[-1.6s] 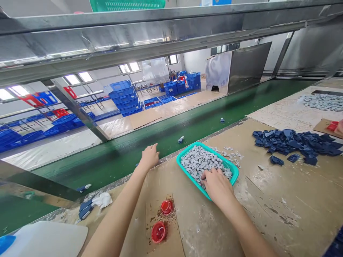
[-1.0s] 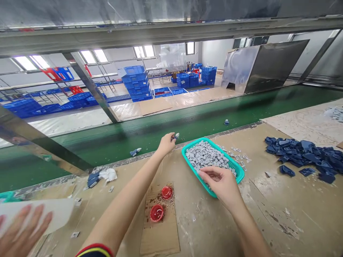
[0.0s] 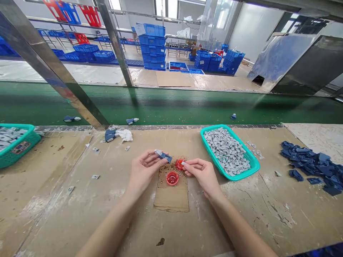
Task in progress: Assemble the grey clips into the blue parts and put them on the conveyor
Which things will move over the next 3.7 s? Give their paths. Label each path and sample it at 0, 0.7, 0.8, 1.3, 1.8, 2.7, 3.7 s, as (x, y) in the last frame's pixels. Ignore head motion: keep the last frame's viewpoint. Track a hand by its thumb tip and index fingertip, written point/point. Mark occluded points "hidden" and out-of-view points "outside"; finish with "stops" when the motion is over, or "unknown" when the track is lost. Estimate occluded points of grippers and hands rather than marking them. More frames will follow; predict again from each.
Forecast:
blue part with grey tip: (163, 156) (175, 167) (176, 167) (167, 154) (159, 119) (147, 119) (147, 119)
blue part with grey tip: (233, 116) (233, 116) (233, 116) (233, 116) (233, 116) (191, 119) (163, 167)
left hand: (168, 159)/(162, 153) (179, 172)/(173, 165) (180, 174)/(174, 167) (173, 158)/(171, 145) (162, 121)/(169, 111) (198, 117)/(198, 113) (163, 172)/(161, 164)
right hand: (185, 163)/(184, 164) (184, 169)/(184, 171) (183, 171)/(186, 172) (215, 154)/(215, 151) (220, 159)/(216, 160) (212, 156)/(210, 158) (181, 162)/(184, 166)

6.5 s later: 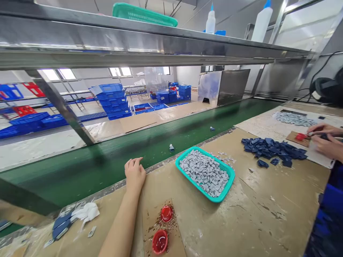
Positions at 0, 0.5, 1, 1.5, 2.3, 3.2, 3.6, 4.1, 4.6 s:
blue part with grey tip: (171, 148) (171, 148) (171, 148) (132, 166) (127, 176) outside outside (158, 200) hidden
small grey clip: hidden hidden hidden hidden (171, 213) (171, 224) (166, 239) hidden hidden
left hand: (141, 165)/(143, 158) (142, 164)/(144, 159) (142, 164)/(145, 159) (147, 164)/(147, 160) (144, 166)/(145, 158) (159, 240)/(150, 233) (165, 246)/(156, 238) (151, 214)/(148, 193) (143, 162)/(139, 152)

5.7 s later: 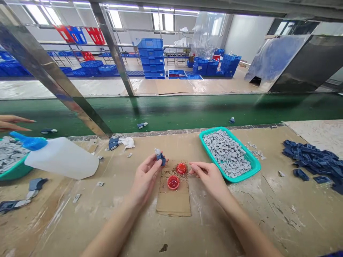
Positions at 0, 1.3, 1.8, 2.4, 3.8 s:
blue part with grey tip: (160, 157) (165, 169) (168, 173) (179, 155) (158, 122)
blue part with grey tip: (232, 120) (232, 120) (232, 120) (232, 120) (157, 154)
small grey clip: (190, 164) (183, 166) (176, 174) hidden hidden
left hand: (160, 161)/(161, 153) (171, 175)/(163, 166) (176, 180)/(167, 174) (178, 165)/(174, 152) (153, 155)/(150, 147)
right hand: (192, 164)/(187, 167) (185, 166)/(187, 170) (177, 173)/(181, 178) (202, 157)/(200, 155) (206, 157)/(205, 158)

